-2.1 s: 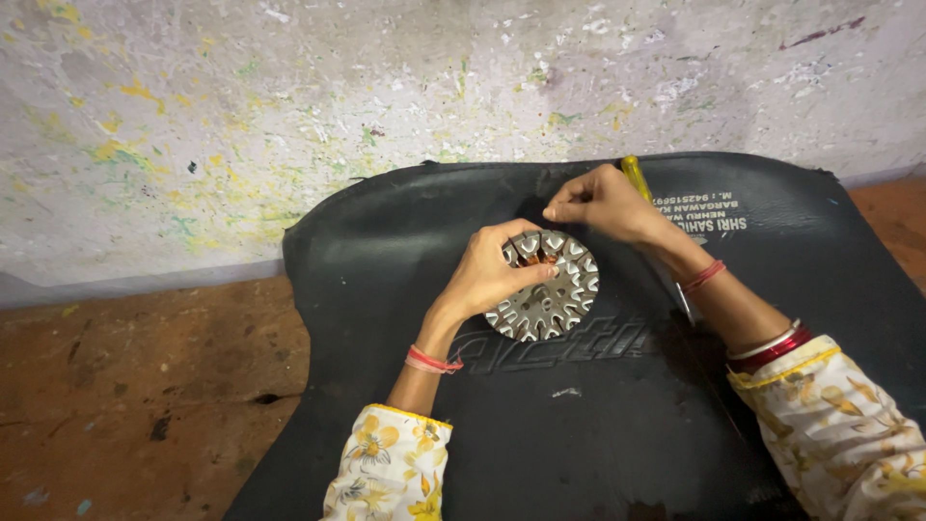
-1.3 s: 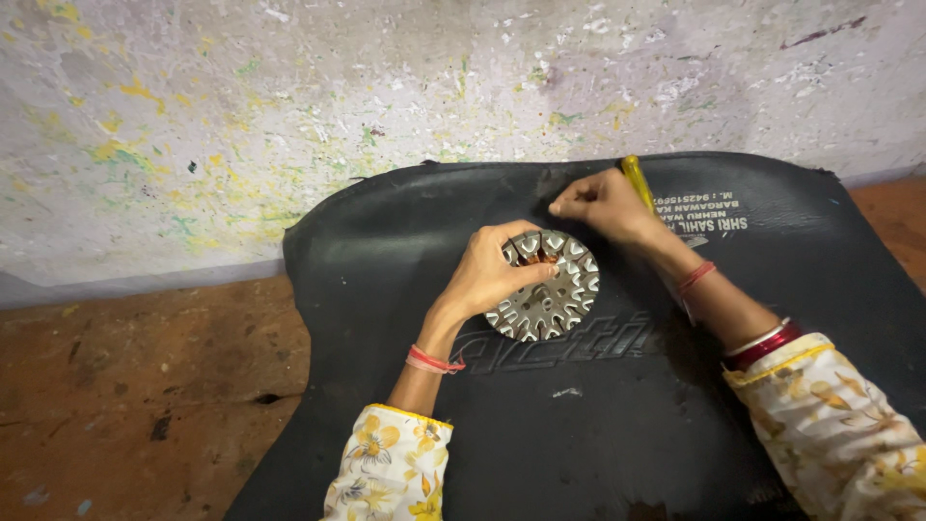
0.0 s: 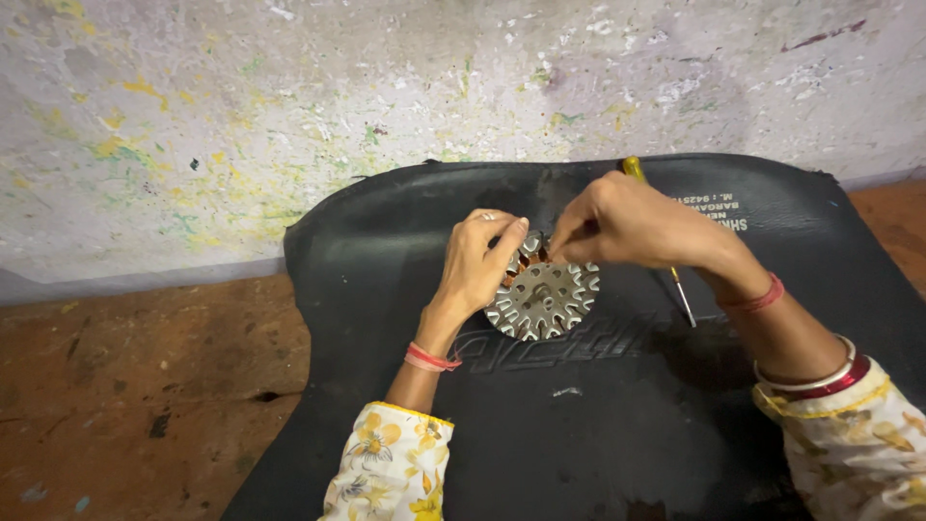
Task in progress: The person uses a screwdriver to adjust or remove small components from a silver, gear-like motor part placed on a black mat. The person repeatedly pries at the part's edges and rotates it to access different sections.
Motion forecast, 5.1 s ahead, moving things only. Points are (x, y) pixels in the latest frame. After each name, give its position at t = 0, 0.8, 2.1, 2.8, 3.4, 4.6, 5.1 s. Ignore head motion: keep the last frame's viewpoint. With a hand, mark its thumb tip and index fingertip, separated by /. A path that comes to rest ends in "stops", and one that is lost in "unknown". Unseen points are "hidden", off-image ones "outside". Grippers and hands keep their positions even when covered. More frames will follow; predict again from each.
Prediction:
thin copper wire: (551, 260) (569, 232) (534, 227) hidden hidden hidden (556, 221)
left hand: (523, 222)/(518, 228) (555, 262)/(549, 241) (518, 220)/(545, 243) (533, 234)/(548, 238) (538, 241)/(554, 251) (538, 244)/(547, 227) (532, 239)/(549, 222)
right hand: (564, 264)/(548, 252) (574, 231)/(572, 223) (541, 225)/(546, 227) (677, 369)/(666, 339) (761, 360)/(741, 357) (594, 186)/(575, 161) (567, 217)/(559, 211)

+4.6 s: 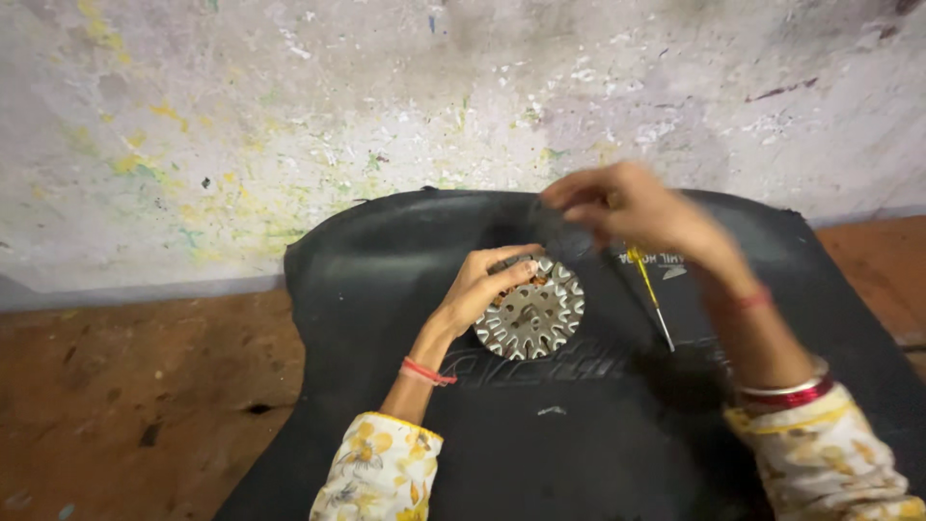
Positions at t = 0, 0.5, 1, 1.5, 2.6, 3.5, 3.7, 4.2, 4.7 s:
thin copper wire: hidden (547, 248) (545, 240) (540, 257) (565, 298) (539, 252) (540, 247) (539, 261) (548, 310)
left hand: (530, 268)/(539, 253) (524, 264)/(541, 248) (525, 257)/(539, 242) (522, 256)/(537, 253) (548, 284)/(541, 262) (515, 243)/(537, 264) (514, 246)/(517, 259) (515, 249)/(516, 257) (525, 255)/(524, 260)
right hand: (583, 215)/(565, 192) (557, 244)/(551, 238) (557, 238)/(551, 230) (552, 257)/(541, 247) (574, 300)/(558, 293) (545, 248)/(546, 242) (548, 244)/(547, 240) (547, 257)/(541, 250) (558, 313)/(541, 304)

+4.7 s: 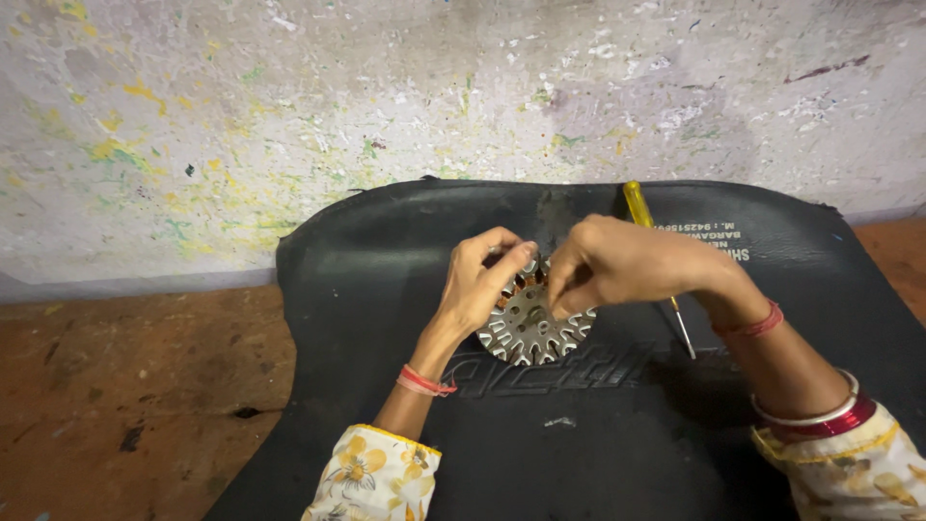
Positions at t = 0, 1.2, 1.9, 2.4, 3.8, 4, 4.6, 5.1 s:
thin copper wire: (553, 313) (567, 244) (548, 238) (548, 275) (551, 239) (546, 244) (539, 247) (545, 250)
left hand: (529, 251)/(528, 256) (554, 289)/(550, 264) (519, 253)/(523, 253) (522, 250)/(525, 251) (551, 288)/(546, 263) (552, 289)/(546, 263) (532, 256)/(549, 267) (518, 237)/(518, 256)
right hand: (564, 316)/(545, 306) (575, 241)/(575, 234) (554, 235)/(557, 229) (555, 275)/(547, 267) (559, 238)/(561, 232) (553, 239)/(555, 235) (547, 244)/(545, 241) (552, 248)/(547, 242)

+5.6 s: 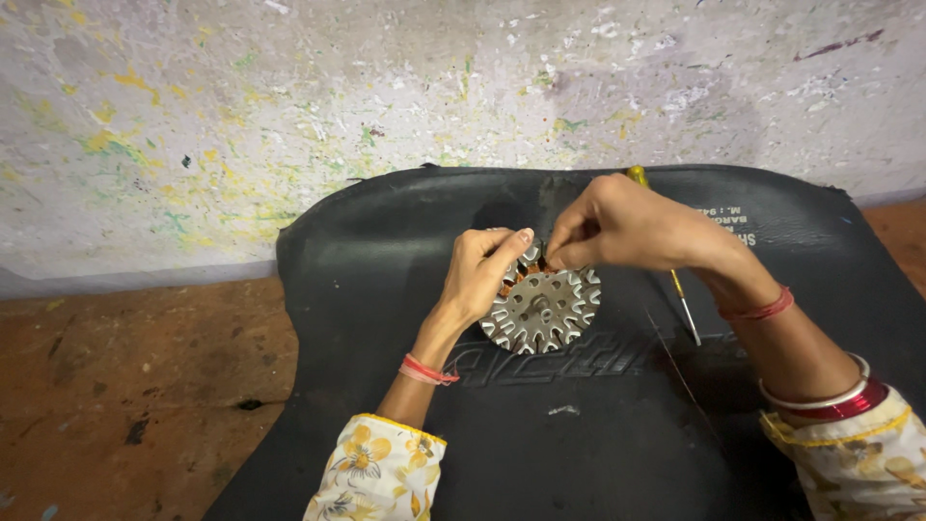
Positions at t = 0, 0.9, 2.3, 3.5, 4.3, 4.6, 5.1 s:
thin copper wire: (550, 266) (575, 232) (572, 234) hidden hidden hidden hidden
left hand: (527, 232)/(515, 263) (549, 276)/(543, 257) (556, 278)/(542, 260) (519, 237)/(539, 267) (522, 242)/(544, 264) (519, 243)/(540, 262) (506, 230)/(526, 245)
right hand: (559, 269)/(547, 258) (582, 232)/(576, 223) (576, 234)/(575, 228) (605, 277)/(599, 278) (733, 317)/(724, 314) (645, 165)/(646, 170) (596, 176)/(592, 173)

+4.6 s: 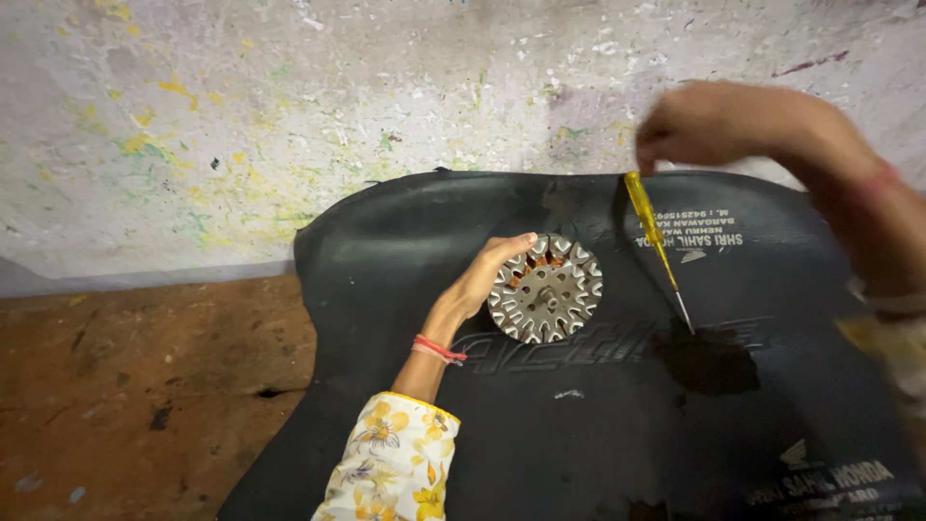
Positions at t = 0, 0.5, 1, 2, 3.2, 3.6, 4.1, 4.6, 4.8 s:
thin copper wire: hidden hidden hidden (544, 223) (550, 201) (550, 206) (544, 210) (554, 192) (554, 197)
left hand: (527, 237)/(546, 256) (514, 225)/(532, 241) (527, 241)/(530, 251) (535, 194)/(528, 196) (537, 196)/(545, 201) (548, 199)/(540, 206) (536, 203)/(538, 201) (536, 207)/(542, 204) (546, 201)/(552, 207)
right hand: (644, 162)/(644, 168) (597, 176)/(594, 172) (616, 169)/(620, 165) (551, 222)/(544, 225) (562, 198)/(562, 197) (556, 205)/(559, 201) (554, 210)/(556, 203) (564, 186)/(565, 180) (560, 190)/(560, 183)

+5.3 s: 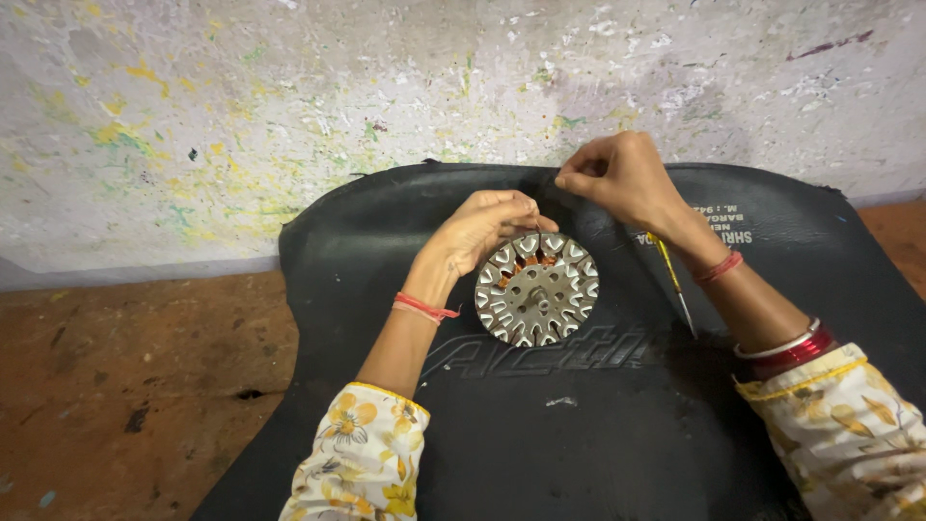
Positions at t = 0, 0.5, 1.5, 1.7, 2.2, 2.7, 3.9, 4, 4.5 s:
thin copper wire: (554, 190) (554, 201) (553, 241) (558, 256) (559, 294) (573, 241) (549, 232) (549, 232) (535, 227)
left hand: (530, 201)/(535, 214) (538, 241)/(548, 234) (520, 237)/(534, 229) (519, 240)/(534, 231) (542, 232)/(552, 230) (550, 267)/(553, 253) (549, 264)/(528, 231) (548, 264)/(527, 230) (529, 197)/(538, 235)
right hand: (564, 179)/(568, 172) (563, 196)/(566, 189) (565, 242)/(552, 233) (570, 256)/(552, 249) (579, 295)/(554, 290) (581, 242)/(570, 234) (555, 236)/(552, 233) (553, 236)/(553, 233) (546, 222)/(547, 218)

